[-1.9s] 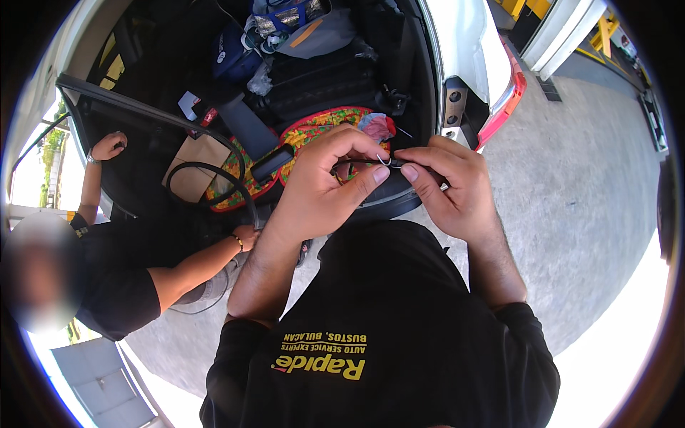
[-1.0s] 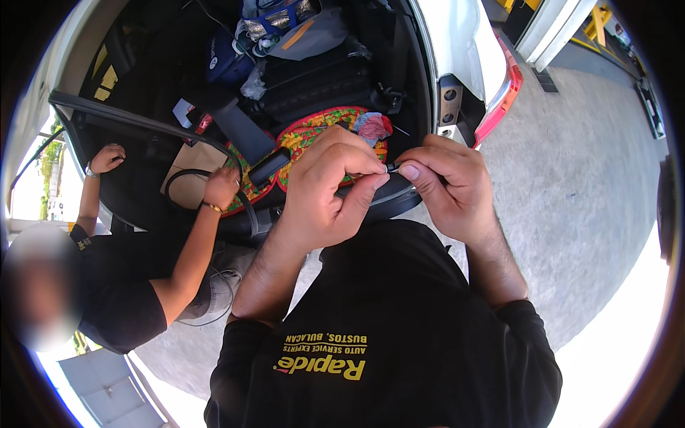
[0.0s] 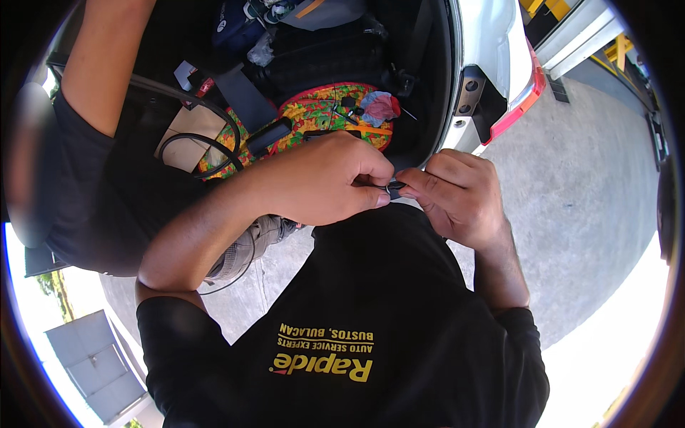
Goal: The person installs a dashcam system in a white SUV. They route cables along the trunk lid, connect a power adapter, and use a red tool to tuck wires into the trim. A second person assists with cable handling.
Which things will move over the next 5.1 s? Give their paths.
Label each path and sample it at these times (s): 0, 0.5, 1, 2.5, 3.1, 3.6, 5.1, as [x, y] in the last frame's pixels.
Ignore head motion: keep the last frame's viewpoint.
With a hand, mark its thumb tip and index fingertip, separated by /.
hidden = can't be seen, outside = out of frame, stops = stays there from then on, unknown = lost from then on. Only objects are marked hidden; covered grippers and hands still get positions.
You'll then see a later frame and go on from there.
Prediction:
thin white guide wire: [391, 189] [408, 178] [402, 157] [424, 150] [426, 159] [437, 166] [403, 165]
black dashcam cable with plug: [394, 185] [407, 171] [390, 159] [398, 142] [414, 150] [428, 160] [390, 166]
left hand: [379, 205]/[359, 196] [384, 185]/[377, 179] [379, 173]/[367, 165] [393, 152]/[398, 136] [397, 160]/[406, 144] [420, 169]/[417, 162] [379, 175]/[401, 152]
right hand: [405, 194]/[406, 175] [416, 178]/[418, 167] [416, 169]/[420, 147] [432, 162]/[429, 142] [438, 169]/[447, 159] [440, 174]/[447, 169] [417, 169]/[415, 166]

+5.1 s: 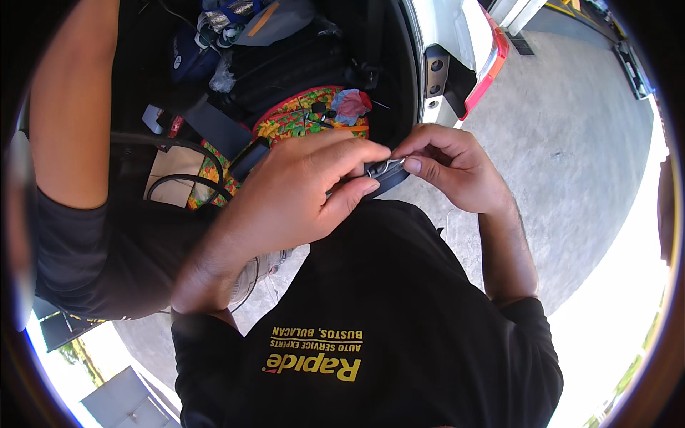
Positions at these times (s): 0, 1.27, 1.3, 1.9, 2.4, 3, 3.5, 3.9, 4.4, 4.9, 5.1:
thin white guide wire: [387, 165] [393, 193] [392, 196] [372, 198] [365, 181] [352, 148] [351, 114] [354, 108] [353, 129] [361, 131] [368, 133]
black dashcam cable with plug: [376, 168] [403, 194] [402, 196] [378, 198] [373, 181] [361, 150] [358, 116] [364, 110] [346, 120] [360, 136] [365, 141]
left hand: [367, 181]/[384, 153] [371, 201]/[377, 189] [372, 204]/[377, 193] [361, 198]/[368, 196] [355, 183]/[358, 180] [349, 153]/[343, 132] [348, 128]/[345, 110] [339, 125]/[341, 117] [323, 116]/[332, 106] [346, 152]/[345, 149] [356, 159]/[356, 158]
right hand: [403, 164]/[399, 161] [411, 203]/[408, 189] [409, 206]/[405, 191] [385, 205]/[384, 191] [379, 188]/[378, 175] [366, 154]/[367, 152] [367, 118]/[368, 120] [372, 116]/[373, 111] [371, 141]/[376, 133] [381, 140]/[388, 136] [376, 138]/[384, 132]

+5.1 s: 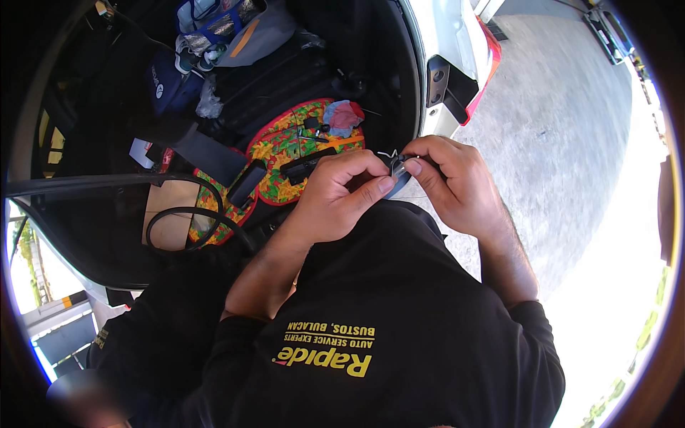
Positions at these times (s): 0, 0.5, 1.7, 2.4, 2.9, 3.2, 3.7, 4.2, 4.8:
thin white guide wire: [396, 157] [391, 165] [381, 172] [402, 174] [393, 164] [395, 175] [399, 179] [396, 213] [393, 205]
black dashcam cable with plug: [394, 166] [404, 165] [365, 165] [398, 168] [392, 157] [393, 168] [398, 189] [391, 209] [392, 210]
left hand: [386, 184]/[384, 182] [392, 171]/[395, 167] [373, 185]/[363, 171] [372, 181]/[374, 172] [374, 166]/[379, 148] [377, 174]/[385, 159] [384, 196]/[397, 186] [389, 217]/[386, 209] [382, 220]/[383, 208]
right hand: [408, 164]/[412, 156] [411, 173]/[403, 157] [403, 178]/[402, 167] [408, 181]/[407, 147] [410, 170]/[403, 144] [413, 179]/[404, 154] [408, 197]/[417, 192] [398, 210]/[409, 209] [401, 214]/[398, 198]

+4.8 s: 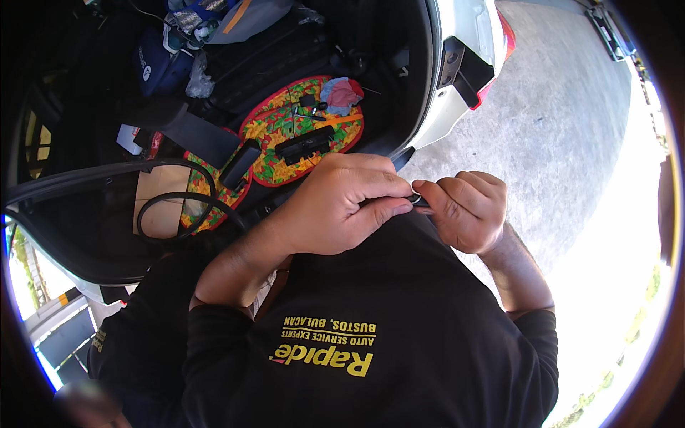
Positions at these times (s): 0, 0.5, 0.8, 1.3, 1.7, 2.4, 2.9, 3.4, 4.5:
thin white guide wire: [414, 194] [393, 169] [398, 164] [417, 170] [433, 168] [441, 140] [364, 107] [248, 127] [255, 107]
black dashcam cable with plug: [413, 199] [404, 171] [400, 165] [391, 164] [386, 159] [330, 137] [233, 151] [187, 172] [178, 169]
left hand: [403, 209]/[405, 196] [384, 178]/[395, 159] [371, 163]/[380, 146] [360, 163]/[366, 152] [358, 160]/[360, 151] [263, 144]/[259, 142] [172, 183]/[171, 183] [154, 201]/[156, 203] [154, 198]/[147, 197]
right hand: [420, 202]/[420, 186] [412, 184]/[413, 161] [415, 180]/[413, 157] [436, 174]/[432, 166] [449, 176]/[445, 168] [485, 146]/[480, 145] [424, 100]/[422, 105] [293, 104]/[306, 106] [317, 85]/[339, 94]

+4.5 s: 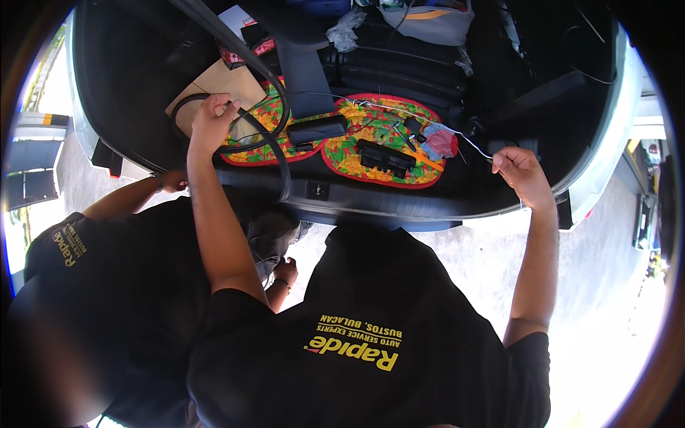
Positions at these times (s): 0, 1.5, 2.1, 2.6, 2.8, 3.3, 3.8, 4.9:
thin white guide wire: [426, 119] [386, 106] [322, 116] [440, 110] [477, 196] [605, 195] [567, 326] [364, 55]
black dashcam cable with plug: [287, 95] [273, 100] [215, 110] [407, 31] [434, 17] [424, 34] [427, 65] [419, 30]
left hand: [240, 101]/[230, 94] [276, 106]/[281, 97] [209, 113]/[217, 109] [185, 70]/[195, 62] [148, 77]/[168, 65] [122, 110]/[142, 90] [112, 185]/[134, 159] [199, 140]/[204, 132]
right hand: [491, 156]/[494, 173] [466, 168]/[466, 172] [439, 147]/[426, 140] [561, 216]/[556, 188] [576, 265]/[569, 253] [633, 265]/[640, 260] [627, 314]/[630, 311] unknown

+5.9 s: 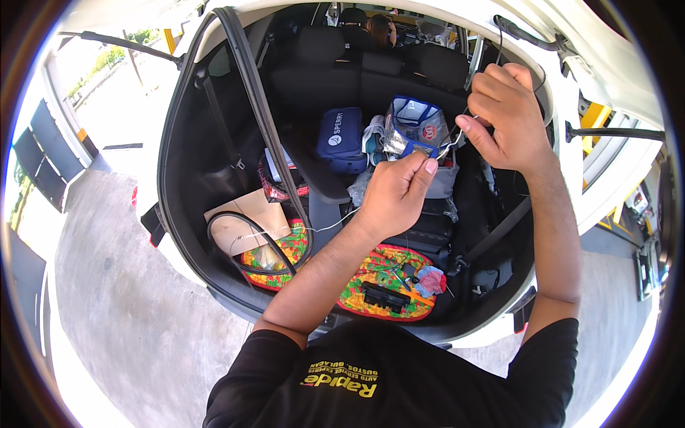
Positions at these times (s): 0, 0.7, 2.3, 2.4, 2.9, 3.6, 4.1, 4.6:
thin white guide wire: [351, 213] [424, 140] [431, 129] [431, 128] [435, 138] [436, 143] [437, 149] [427, 147]
black dashcam cable with plug: [244, 273] [269, 235] [246, 236] [249, 236] [238, 238] [240, 265] [241, 307] [272, 253]
left hand: [433, 163]/[423, 175] [416, 155]/[410, 169] [429, 145]/[422, 163] [428, 144]/[422, 162] [435, 152]/[428, 162] [434, 158]/[421, 167] [435, 162]/[421, 173] [427, 158]/[417, 170]
right hand: [461, 123]/[483, 118] [470, 103]/[464, 82] [444, 116]/[437, 107] [445, 117]/[439, 106] [439, 115]/[435, 112] [443, 117]/[433, 113] [448, 113]/[433, 115] [446, 113]/[432, 114]

